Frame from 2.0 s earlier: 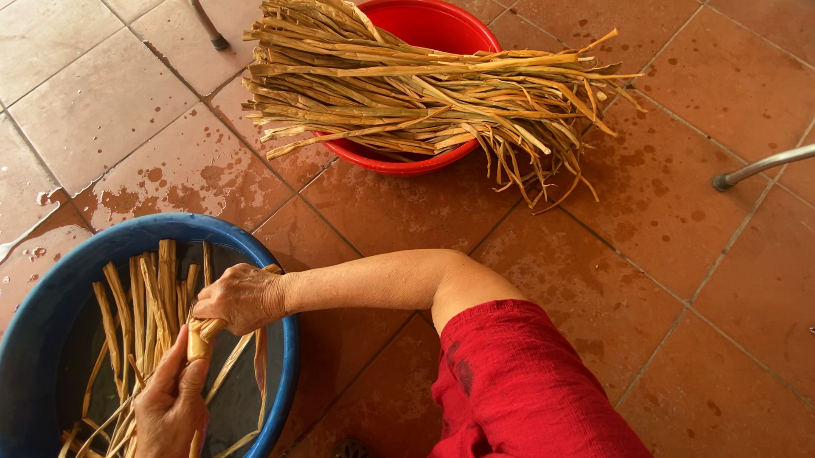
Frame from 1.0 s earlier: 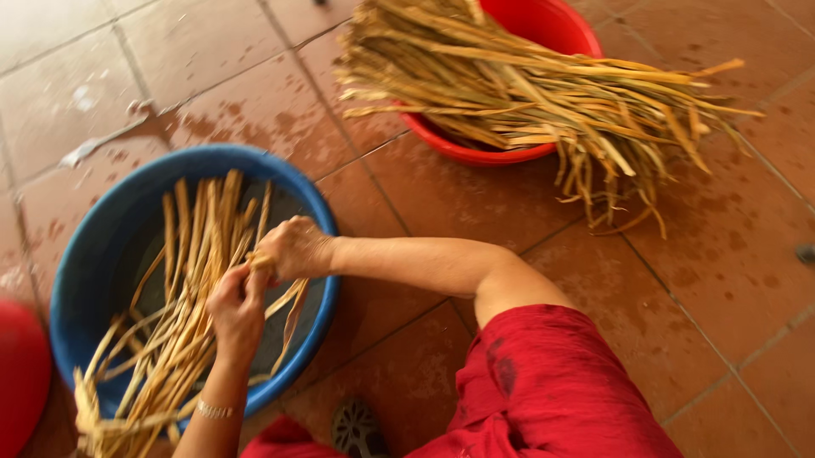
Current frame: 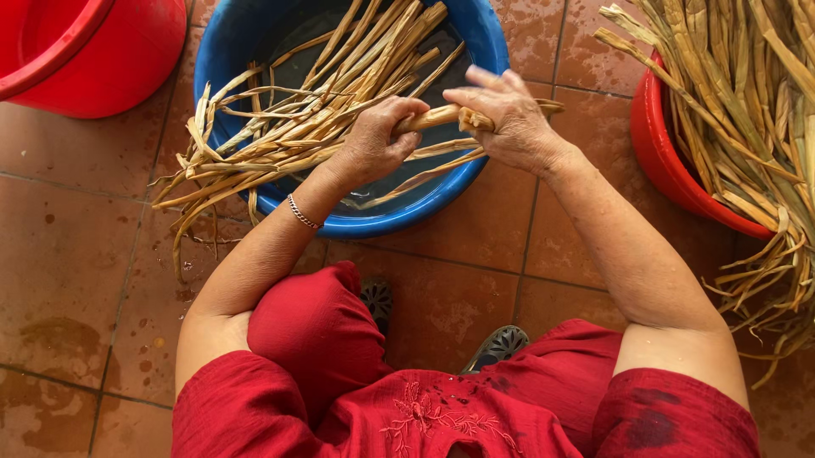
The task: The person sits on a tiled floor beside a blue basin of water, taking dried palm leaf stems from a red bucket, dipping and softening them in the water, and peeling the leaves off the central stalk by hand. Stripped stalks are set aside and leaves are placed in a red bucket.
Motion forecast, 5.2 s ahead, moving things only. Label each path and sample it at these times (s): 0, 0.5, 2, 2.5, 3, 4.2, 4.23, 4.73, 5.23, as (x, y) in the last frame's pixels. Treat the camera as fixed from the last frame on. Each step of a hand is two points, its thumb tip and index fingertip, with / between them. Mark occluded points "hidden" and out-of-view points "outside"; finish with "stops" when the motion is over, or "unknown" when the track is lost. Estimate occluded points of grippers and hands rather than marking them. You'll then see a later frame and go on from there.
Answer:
bunch of dried palm leaf stems: (465, 122) (465, 126) (452, 132) (474, 144) (477, 182) (500, 114) (507, 111) (528, 110) (535, 93)
left hand: (413, 134)/(422, 106) (404, 103)/(407, 90) (439, 142)/(442, 115) (376, 125)/(385, 115) (405, 161)/(392, 154) (486, 137)/(475, 139) (484, 141)/(472, 142) (445, 165)/(434, 163) (371, 188)/(367, 180)
right hand: (470, 123)/(453, 94) (465, 130)/(460, 136) (445, 124)/(449, 122) (466, 86)/(459, 81) (517, 87)/(498, 111) outside/(626, 1) outside/(641, 5) outside outside

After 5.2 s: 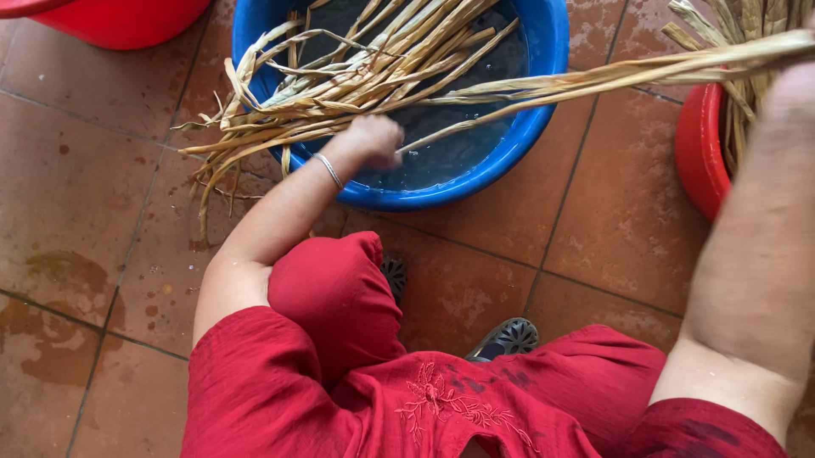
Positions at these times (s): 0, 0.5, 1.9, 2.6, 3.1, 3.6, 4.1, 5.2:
bunch of dried palm leaf stems: (586, 84) (539, 136) (540, 36) (583, 86) (559, 106) (592, 109) (615, 113) (505, 121)
left hand: (395, 162)/(392, 153) (412, 74)/(417, 69) (521, 49)/(518, 72) (521, 104)/(510, 121) (478, 147)/(474, 155) (387, 165)/(388, 165) (439, 77)/(436, 79) (506, 64)/(515, 52)
right hand: outside (610, 48)/(584, 63) outside outside outside outside/(807, 52) outside/(795, 26) (530, 30)/(533, 23)

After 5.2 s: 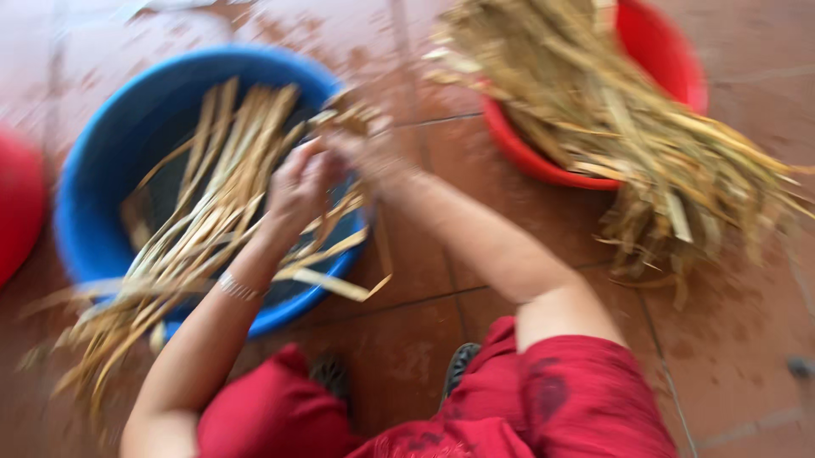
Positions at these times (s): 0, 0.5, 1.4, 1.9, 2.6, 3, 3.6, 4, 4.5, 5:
bunch of dried palm leaf stems: (350, 197) (328, 189) (388, 157) (414, 155) (413, 162) (421, 199) (399, 187) (378, 189) (386, 148) (415, 143)
left hand: (322, 158)/(327, 144) (318, 132)/(323, 139) (354, 183)/(348, 187) (353, 225)/(346, 225) (273, 217)/(280, 218) (294, 191)/(291, 190) (358, 180)/(363, 170) (371, 146)/(367, 156) (367, 174)/(363, 178) (326, 225)/(323, 225)
right hand: (324, 127)/(326, 120) (328, 76)/(310, 87) (481, 20)/(467, 28) unknown

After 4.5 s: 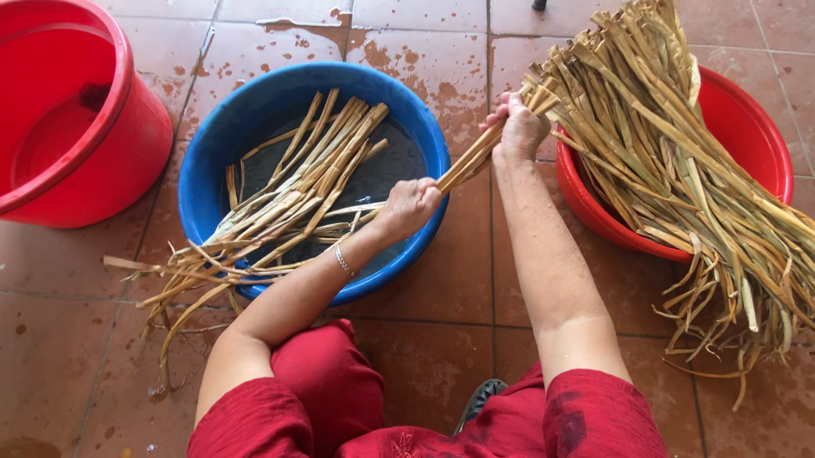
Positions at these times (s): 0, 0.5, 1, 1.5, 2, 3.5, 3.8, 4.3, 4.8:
bunch of dried palm leaf stems: (458, 172) (485, 173) (425, 173) (368, 169) (365, 203) (382, 222) (376, 228) (367, 243) (386, 219)
left hand: (435, 191)/(430, 195) (386, 229)/(383, 229) (437, 214)/(411, 131) (363, 184)/(355, 173) (372, 208)/(358, 201) (399, 218)/(400, 198) (404, 223)/(393, 209) (401, 229)/(392, 231) (405, 230)/(394, 224)
right hand: (510, 92)/(505, 96) (658, 108)/(657, 112) (457, 86)/(442, 96) (402, 97)/(392, 107) (384, 240)/(391, 234) (413, 134)/(391, 147) (395, 148)/(390, 171) (396, 146)/(384, 171) (473, 108)/(452, 121)

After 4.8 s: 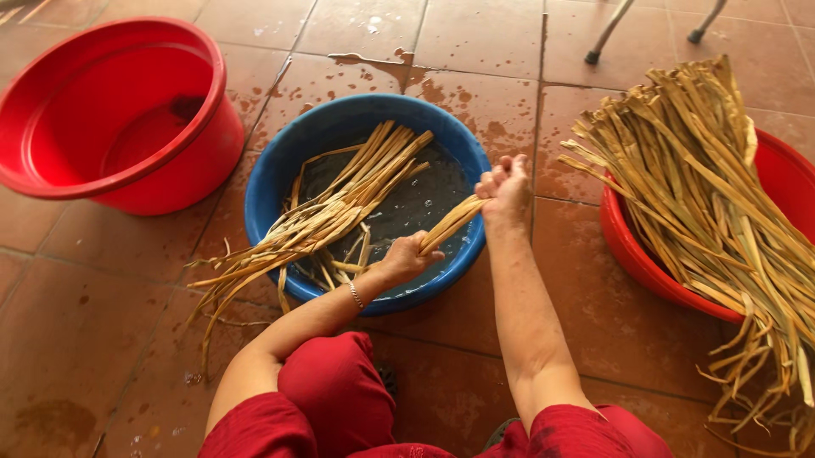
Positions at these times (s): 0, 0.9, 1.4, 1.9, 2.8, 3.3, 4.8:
bunch of dried palm leaf stems: (427, 242) (402, 224) (347, 179) (369, 184) (300, 211) (490, 139) hidden
left hand: (443, 255)/(433, 249) (397, 253)/(391, 251) (369, 198)/(364, 218) (349, 101)/(351, 125) (260, 127)/(267, 142) (319, 75)/(329, 89) (382, 177)/(376, 179)
right hand: (523, 146)/(501, 156) (441, 153)/(427, 166) (394, 162)/(403, 133) (355, 176)/(343, 181) (321, 232)/(323, 213) (594, 171)/(588, 166) (692, 294)/(698, 283)

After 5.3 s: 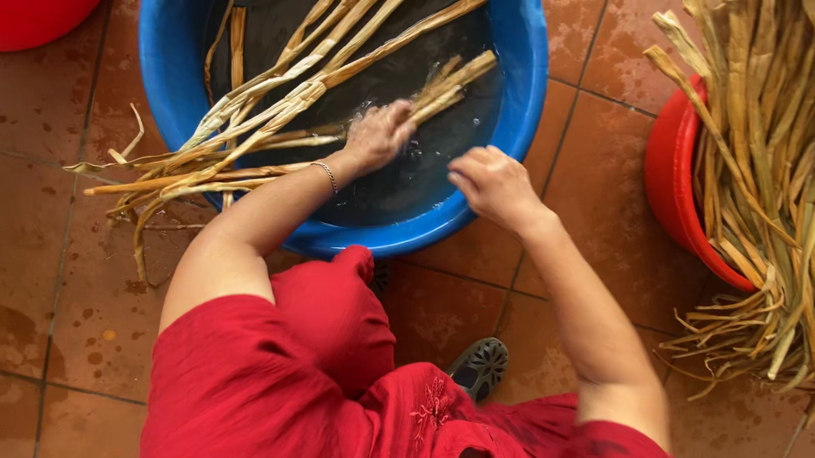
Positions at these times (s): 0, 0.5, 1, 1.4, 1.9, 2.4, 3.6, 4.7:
dried palm leaf stem: (350, 130) (314, 126) (304, 108) (319, 80) (296, 126) (305, 116) (357, 195) (318, 165)
left hand: (410, 131)/(404, 104) (373, 131)/(386, 118) (383, 119)/(387, 106) (393, 99)/(403, 91) (378, 130)/(373, 131) (389, 111)/(390, 93) (430, 193)/(432, 148) (413, 147)/(417, 145)
right hand: (455, 176)/(458, 168) (468, 142)/(461, 95) (479, 122)/(469, 112) (467, 156)/(459, 149) (452, 136)/(448, 135) (429, 155)/(420, 151) (430, 151)/(432, 149) (436, 151)/(436, 154)

